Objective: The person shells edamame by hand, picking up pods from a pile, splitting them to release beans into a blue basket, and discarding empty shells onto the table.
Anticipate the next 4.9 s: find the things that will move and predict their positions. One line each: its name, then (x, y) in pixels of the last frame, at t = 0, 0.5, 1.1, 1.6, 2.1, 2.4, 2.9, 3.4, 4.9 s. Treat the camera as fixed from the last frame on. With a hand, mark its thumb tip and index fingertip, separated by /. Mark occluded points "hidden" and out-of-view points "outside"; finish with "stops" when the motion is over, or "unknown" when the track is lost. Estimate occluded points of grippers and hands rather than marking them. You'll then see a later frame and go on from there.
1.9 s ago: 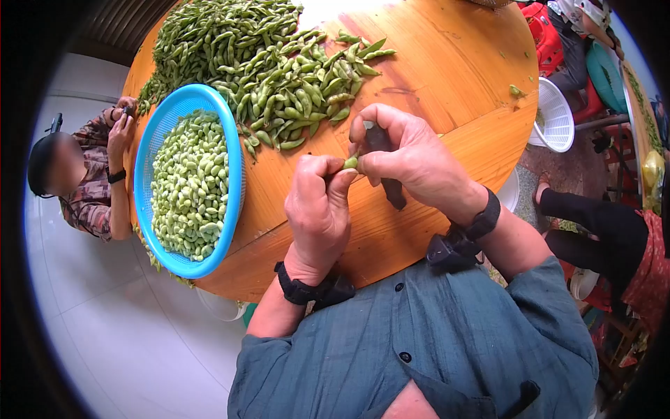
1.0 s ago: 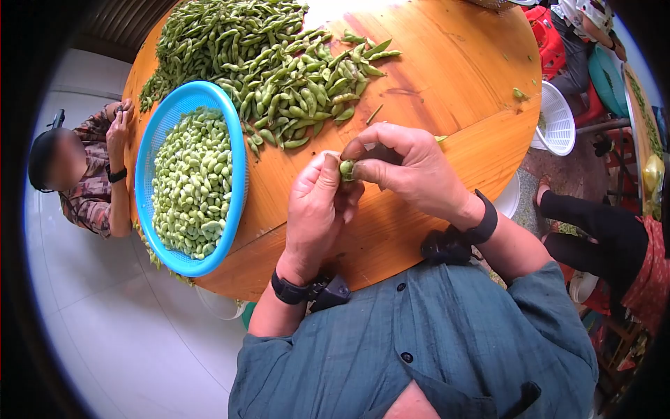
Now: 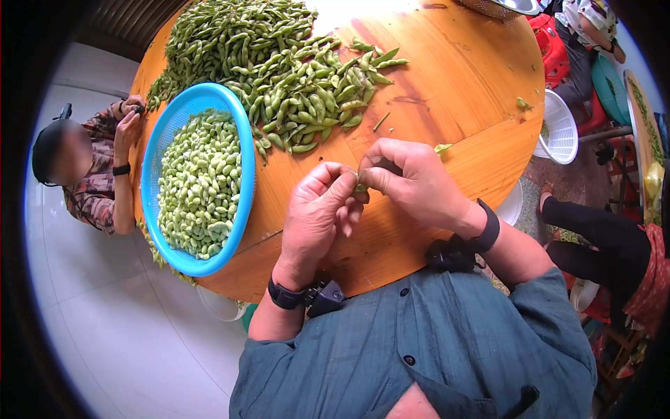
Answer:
small dark-handled knife: (388, 167) (394, 168) (402, 169) (383, 173) (388, 180) (390, 176) (394, 170) (397, 163) (399, 165)
green edamame pod: hidden hidden (356, 163) (370, 173) (366, 183) (366, 175) (363, 174) (367, 176) (368, 180)
left hand: (346, 169)/(355, 177) (298, 157)/(295, 150) (346, 169)/(348, 163) (366, 185)/(357, 179) (351, 177)/(353, 176) (361, 175)/(354, 167) (348, 166)/(361, 164) (355, 172)/(354, 168) (353, 168)/(360, 171)
right hand: (366, 174)/(370, 171) (411, 163)/(423, 161) (393, 170)/(382, 155) (383, 178)/(380, 166) (382, 182)/(386, 178) (382, 173)/(380, 172) (374, 193)/(379, 182) (381, 170)/(378, 154) (378, 170)/(388, 159)

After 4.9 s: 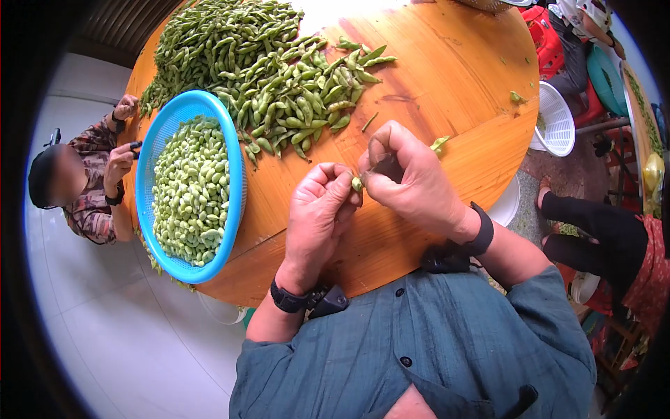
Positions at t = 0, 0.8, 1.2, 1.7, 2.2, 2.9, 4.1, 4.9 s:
small dark-handled knife: (388, 168) (408, 162) (400, 164) (390, 167) (380, 169) (385, 162) (387, 171) hidden
green edamame pod: (357, 183) (374, 184) (386, 192) hidden hidden hidden hidden hidden
green edamame pod: hidden hidden hidden hidden (343, 159) (361, 168) stops
left hand: (342, 172)/(349, 175) (333, 184)/(344, 177) (212, 205)/(213, 189) (305, 145)/(298, 131) (336, 168)/(339, 165) (352, 180)/(355, 171) (355, 175)/(353, 171) (362, 183)/(352, 179)
right hand: (367, 173)/(377, 162) (389, 167)/(396, 159) (390, 182)/(392, 173) (389, 191)/(386, 189) (378, 171)/(367, 165) (381, 161)/(370, 152) (383, 171)/(374, 168) (376, 164)/(367, 159)

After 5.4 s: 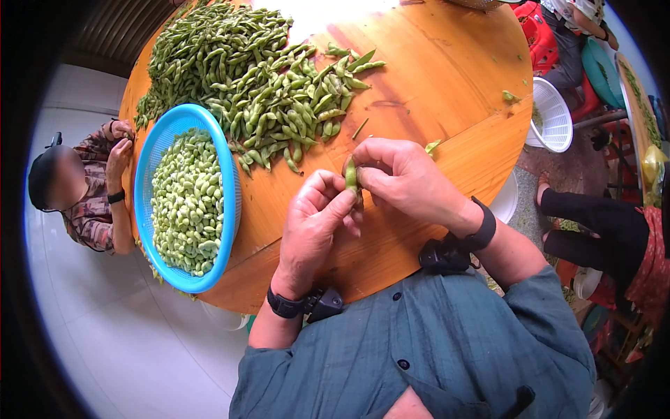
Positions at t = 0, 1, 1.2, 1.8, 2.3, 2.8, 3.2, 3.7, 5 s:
small dark-handled knife: hidden hidden hidden hidden (369, 204) (378, 200) (382, 193) (369, 197) (394, 205)
green edamame pod: (351, 175) (340, 178) (341, 182) hidden hidden hidden (354, 218) (347, 214) (355, 190)
left hand: (353, 191)/(345, 188) (341, 181)/(348, 185) (332, 182)/(347, 192) (323, 182)/(330, 206) (339, 190)/(351, 209) (353, 200)/(360, 201) (350, 203)/(351, 208) (341, 195)/(347, 190) (346, 197)/(354, 187)
right hand: (366, 173)/(355, 172) (354, 177)/(354, 173) (357, 177)/(354, 174) (339, 191)/(342, 187) (351, 206)/(358, 196) (360, 200)/(366, 190) (361, 199)/(361, 189) (352, 202)/(355, 189) (364, 185)/(372, 185)

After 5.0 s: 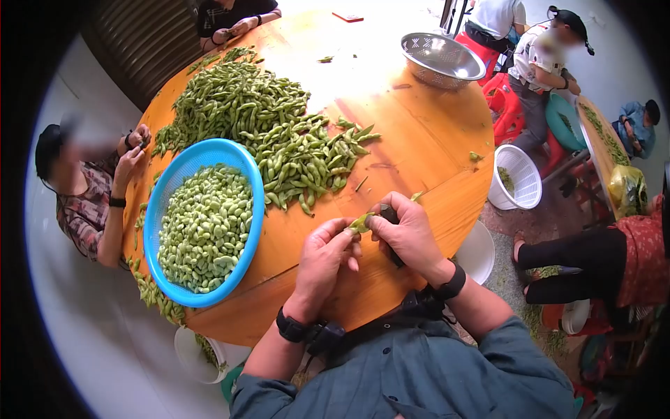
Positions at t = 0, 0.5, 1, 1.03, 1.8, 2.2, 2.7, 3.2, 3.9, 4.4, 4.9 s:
small dark-handled knife: (392, 233) (425, 202) (409, 211) (408, 212) (381, 227) (384, 227) (383, 230) hidden hidden hidden hidden
green edamame pod: (360, 223) (406, 217) (412, 205) (412, 205) (412, 205) (412, 205) (412, 205) (412, 205) hidden hidden hidden
green edamame pod: hidden hidden hidden hidden (355, 220) (361, 227) (360, 230) (363, 229) (359, 238) (362, 235) (353, 233)
left hand: (353, 228)/(359, 223) (237, 233)/(238, 216) (321, 210)/(310, 204) (319, 207)/(308, 202) (343, 226)/(350, 221) (355, 233)/(361, 230) (357, 236)/(359, 234) (359, 239)/(357, 234) (347, 232)/(358, 242) (361, 241)/(361, 241) (345, 227)/(357, 231)
right hand: (369, 216)/(374, 217) (420, 203)/(422, 197) (396, 226)/(390, 219) (393, 231)/(386, 224) (379, 227)/(368, 222) (377, 226)/(369, 218) (378, 229)/(372, 221) (374, 229)/(370, 221) (373, 235)/(362, 233) (376, 230)/(369, 227) (375, 224)/(369, 228)

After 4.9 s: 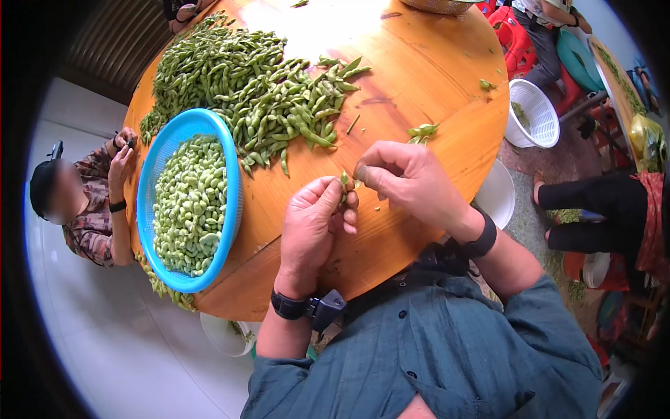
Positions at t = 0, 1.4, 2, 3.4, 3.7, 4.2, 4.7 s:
small dark-handled knife: hidden (377, 175) (389, 178) (391, 176) (391, 177) (388, 186) (374, 186)
left hand: (334, 180)/(349, 182) (346, 185)/(354, 183) (339, 179)/(353, 191) (338, 180)/(347, 178) (349, 190)/(347, 187) (340, 186)/(343, 180) (325, 180)/(331, 186)
right hand: (368, 171)/(362, 177) (361, 177)/(361, 173) (360, 177)/(361, 179) (362, 172)/(361, 171) (361, 178)/(361, 170) (356, 170)/(363, 163) (340, 167)/(357, 166)

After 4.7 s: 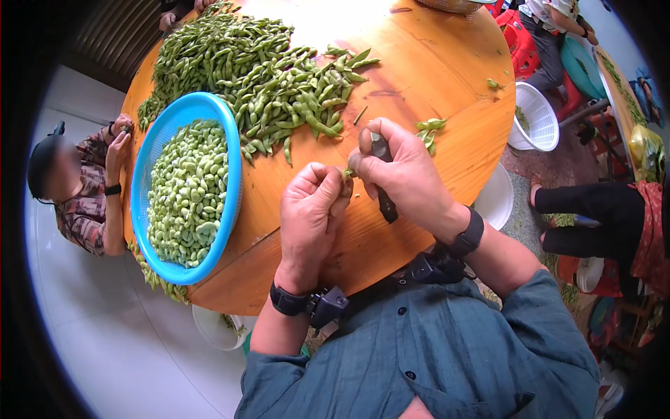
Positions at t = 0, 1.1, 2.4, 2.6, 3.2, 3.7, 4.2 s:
small dark-handled knife: (383, 177) (374, 178) (389, 166) (392, 166) (396, 175) (378, 170) (388, 174)
left hand: (332, 169)/(337, 176) (332, 170)/(332, 173) (331, 169)/(344, 176) (344, 174)/(349, 177) (358, 182)/(347, 182) (333, 164)/(343, 168) (340, 170)/(353, 175)
right hand: (349, 156)/(367, 155) (346, 165)/(353, 147) (355, 174)/(364, 162) (364, 170)/(369, 158) (368, 165)/(369, 154) (360, 172)/(358, 160) (359, 175)/(358, 161)

